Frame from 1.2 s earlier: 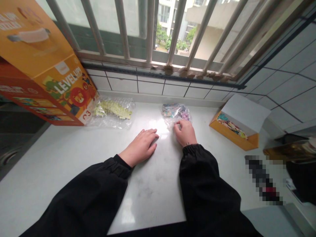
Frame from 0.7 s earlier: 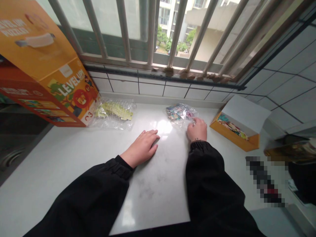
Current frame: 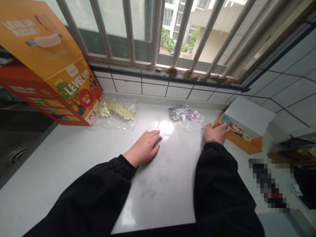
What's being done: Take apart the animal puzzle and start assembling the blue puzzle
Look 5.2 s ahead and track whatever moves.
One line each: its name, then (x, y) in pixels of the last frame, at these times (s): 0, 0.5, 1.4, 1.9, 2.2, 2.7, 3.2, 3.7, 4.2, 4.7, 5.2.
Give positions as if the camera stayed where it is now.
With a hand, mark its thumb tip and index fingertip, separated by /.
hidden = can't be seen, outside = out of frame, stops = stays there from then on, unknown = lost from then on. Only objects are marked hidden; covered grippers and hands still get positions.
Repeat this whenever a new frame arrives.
clear plastic puzzle bag: (186, 117) (186, 117) (186, 117) (186, 117) (186, 117) (172, 124) (169, 127) (169, 129) (178, 127) (215, 120) (196, 99)
small orange box with white lid: (243, 128) (241, 127) (238, 125) stops
pile of blue puzzle pieces: (183, 113) (183, 113) (183, 113) (183, 113) (183, 113) (176, 120) (170, 131) (168, 131) (170, 132) (172, 137) (176, 136)
left hand: (158, 146)/(162, 140) (158, 146)/(162, 140) (158, 146)/(162, 140) (158, 146)/(162, 140) (158, 146)/(162, 140) (161, 141)/(157, 126) (162, 146)/(160, 134) (165, 154)/(162, 130) (165, 156)/(163, 130) (164, 156)/(164, 132) (166, 159)/(171, 136)
right hand: (210, 125)/(221, 121) (213, 126)/(217, 126) (215, 120)/(219, 119) (209, 126)/(212, 125) (206, 124)/(212, 114) (176, 138)/(174, 138) (187, 123)/(188, 125) (191, 118)/(187, 118) (205, 114)/(200, 113) (237, 113)/(230, 109) (210, 113)/(216, 108)

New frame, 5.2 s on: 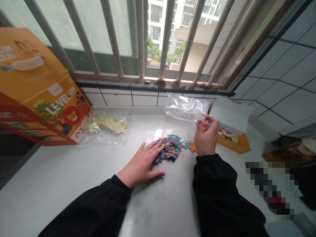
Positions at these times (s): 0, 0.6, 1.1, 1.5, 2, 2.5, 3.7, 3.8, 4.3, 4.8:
clear plastic puzzle bag: (187, 108) (180, 122) stops
pile of blue puzzle pieces: (170, 147) (166, 148) (159, 146) (166, 146) (167, 149) (166, 155) (153, 158) stops
left hand: (162, 174)/(166, 147) (158, 166)/(161, 149) (154, 158)/(151, 142) (158, 162)/(157, 144) (149, 166)/(146, 150) (145, 168)/(142, 151) (147, 170)/(147, 154) (153, 174)/(155, 159) (151, 173)/(152, 157) (144, 171)/(149, 158)
right hand: (201, 121)/(206, 116) (180, 134)/(179, 132) (164, 145)/(164, 133) (155, 167)/(151, 150) (165, 163)/(172, 148) (158, 185)/(156, 163) (154, 188)/(154, 168) (155, 184)/(157, 162) (152, 191)/(154, 165) (162, 178)/(158, 164)

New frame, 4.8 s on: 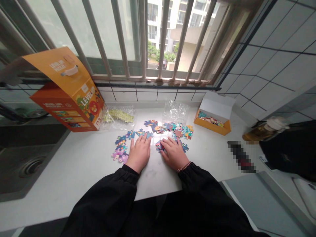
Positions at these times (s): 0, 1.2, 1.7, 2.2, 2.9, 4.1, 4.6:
pile of blue puzzle pieces: (155, 136) (159, 133) stops
left hand: (149, 146)/(152, 138) (154, 149)/(157, 146) (161, 137)/(162, 130) (159, 137)/(159, 138) (158, 138)/(158, 129) (166, 141)/(168, 134) (167, 141)/(169, 135)
right hand: (162, 151)/(159, 142) (189, 143)/(191, 137) (164, 131)/(165, 124) (170, 129)/(170, 129) (164, 135)/(161, 128) (172, 129)/(172, 124) (171, 131)/(167, 128)

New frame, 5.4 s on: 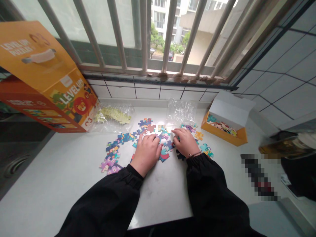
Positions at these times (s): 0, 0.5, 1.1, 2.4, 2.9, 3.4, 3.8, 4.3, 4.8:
left hand: (161, 145)/(160, 143) (153, 137)/(152, 127) (152, 138)/(146, 127) (151, 138)/(146, 128) (151, 138)/(146, 128) (165, 148)/(168, 137) (176, 163)/(178, 150) (160, 166)/(162, 153) (157, 174)/(161, 158)
right hand: (175, 137)/(170, 132) (168, 138)/(167, 140) (190, 135)/(195, 131) (180, 144)/(182, 131) (179, 134)/(178, 129) (186, 149)/(187, 144) (195, 148)/(197, 145) (172, 174)/(169, 171) (189, 155)/(193, 147)

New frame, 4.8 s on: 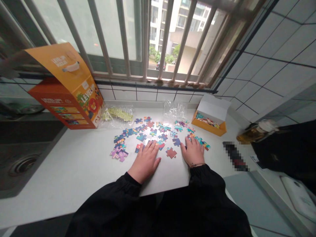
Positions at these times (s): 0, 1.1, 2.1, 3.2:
left hand: (158, 158)/(160, 146) (160, 160)/(162, 146) (125, 171)/(117, 157) (128, 161)/(125, 149)
right hand: (182, 144)/(185, 138) (166, 141)/(166, 131) (177, 141)/(177, 137) (180, 160)/(182, 153)

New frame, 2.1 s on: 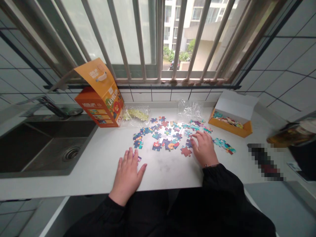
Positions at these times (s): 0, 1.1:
left hand: (143, 164)/(136, 151) (145, 156)/(143, 145)
right hand: (192, 139)/(192, 136) (195, 159)/(197, 152)

